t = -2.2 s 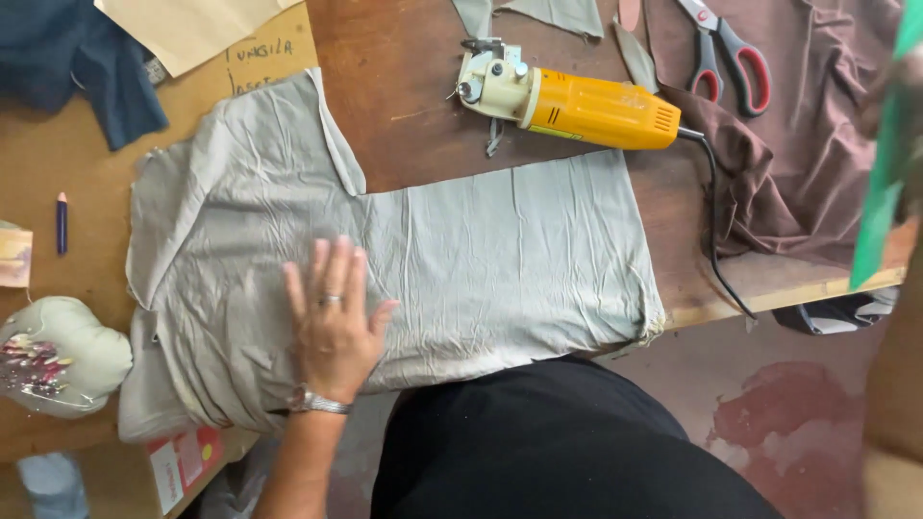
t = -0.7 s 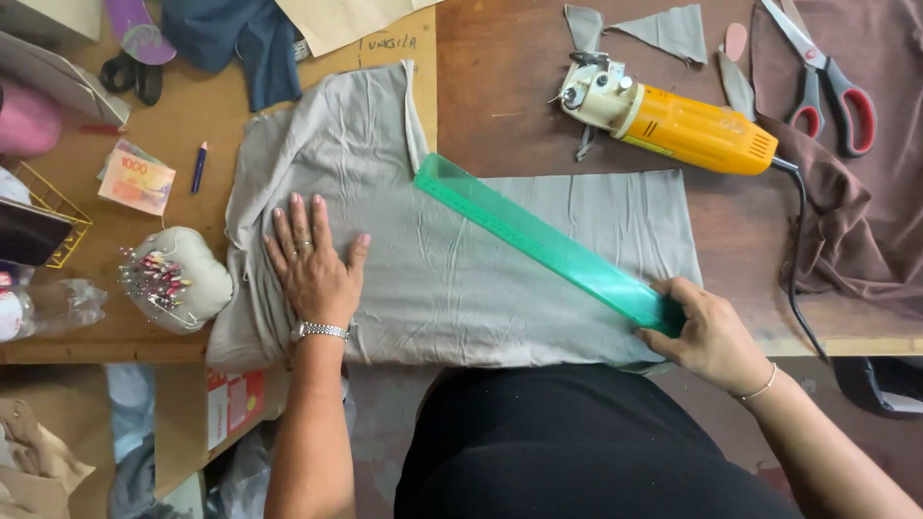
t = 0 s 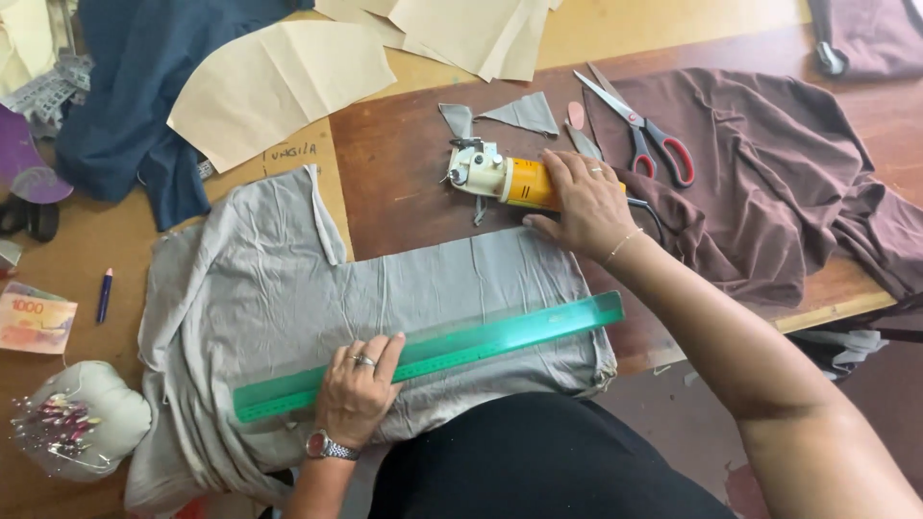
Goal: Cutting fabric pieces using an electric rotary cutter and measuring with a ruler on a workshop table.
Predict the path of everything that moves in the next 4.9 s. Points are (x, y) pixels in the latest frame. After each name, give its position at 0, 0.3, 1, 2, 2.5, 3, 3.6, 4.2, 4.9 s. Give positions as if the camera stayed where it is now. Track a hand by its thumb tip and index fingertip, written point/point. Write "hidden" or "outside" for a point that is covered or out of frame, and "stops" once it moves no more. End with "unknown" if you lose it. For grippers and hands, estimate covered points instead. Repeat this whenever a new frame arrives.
green plastic ruler: (430, 356) (435, 341) (441, 337) (514, 254) (479, 291) (433, 339) (434, 311) stops
yellow electric rotary cutter: (531, 182) (542, 164) (748, 131) (716, 134) stops
short blue pencil: (104, 296) (104, 296) (104, 296) (104, 296) (104, 296) (104, 296) (285, 326) (507, 364) (517, 270)
left hand: (400, 375)/(399, 335) (399, 357)/(386, 328) (379, 345)/(394, 325) (403, 354)/(343, 307) (421, 368)/(373, 300) (393, 371)/(396, 324) (86, 274)/(92, 265) (484, 359)/(488, 348) (418, 328)/(427, 313)
right hand: (526, 222)/(545, 154) (550, 201)/(557, 146) (747, 159)/(744, 146) (575, 252)/(571, 212) unknown

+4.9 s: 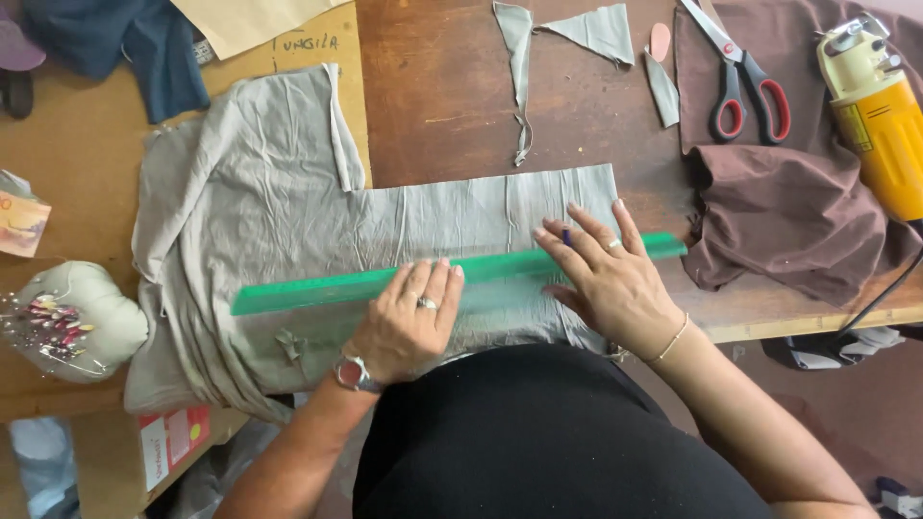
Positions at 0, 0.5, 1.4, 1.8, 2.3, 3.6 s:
green plastic ruler: (464, 274) (303, 331) (431, 214) (428, 208) (419, 178) (427, 204)
short blue pencil: (567, 238) (505, 265) (668, 203) (659, 175) (663, 174) (671, 200)
left hand: (448, 290)/(459, 275) (422, 335)/(343, 264) (447, 222)/(464, 201) (398, 231)/(402, 204) (393, 194)/(397, 176) (402, 224)/(409, 205)
right hand: (551, 290)/(539, 237) (467, 364)/(482, 284) (638, 221)/(647, 192) (634, 193)/(638, 166) (643, 177)/(642, 155) (640, 201)/(644, 180)

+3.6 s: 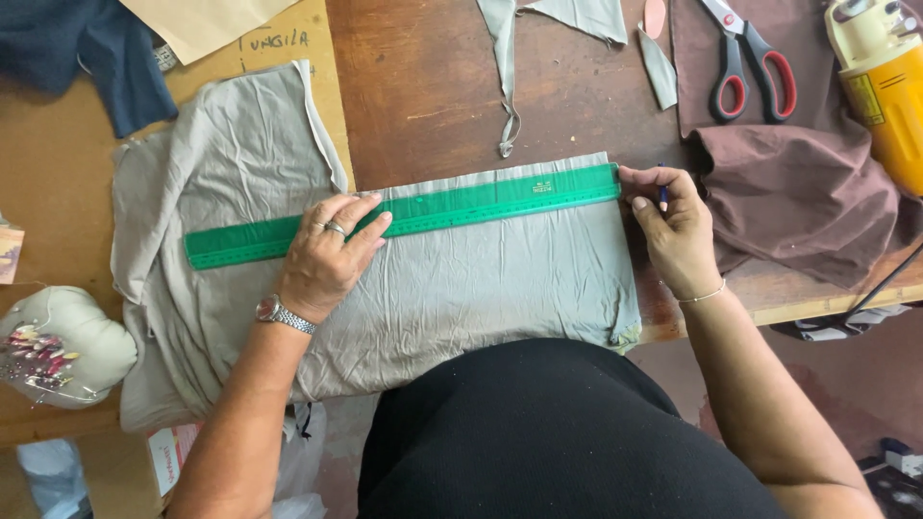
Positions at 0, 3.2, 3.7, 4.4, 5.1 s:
green plastic ruler: (407, 215) (470, 42) stops
short blue pencil: (663, 198) hidden hidden (689, 192) (761, 248)
large light gray fabric piece: (375, 274) (389, 201) (366, 198) (341, 312) (418, 390)
left hand: (384, 234)/(390, 214) outside outside (372, 242)/(355, 190) (383, 196)/(370, 182)

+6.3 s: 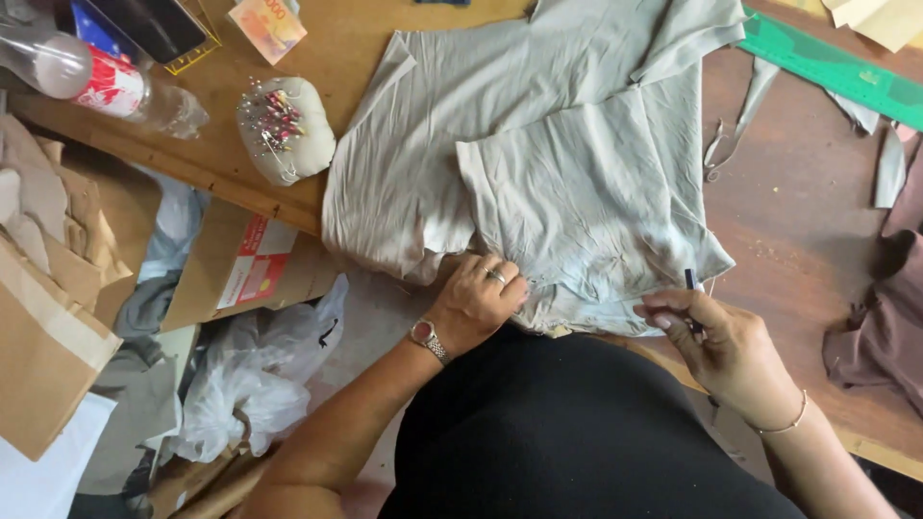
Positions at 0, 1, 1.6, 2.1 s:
short blue pencil: (692, 300) (657, 327) (837, 302) outside
large light gray fabric piece: (548, 159) (562, 157) (609, 185) (600, 188)
left hand: (519, 285)/(510, 291) (579, 371)/(585, 356) (485, 271)/(474, 222) (403, 243)/(422, 227)
right hand: (662, 323)/(654, 305) (627, 357)/(624, 343) unknown

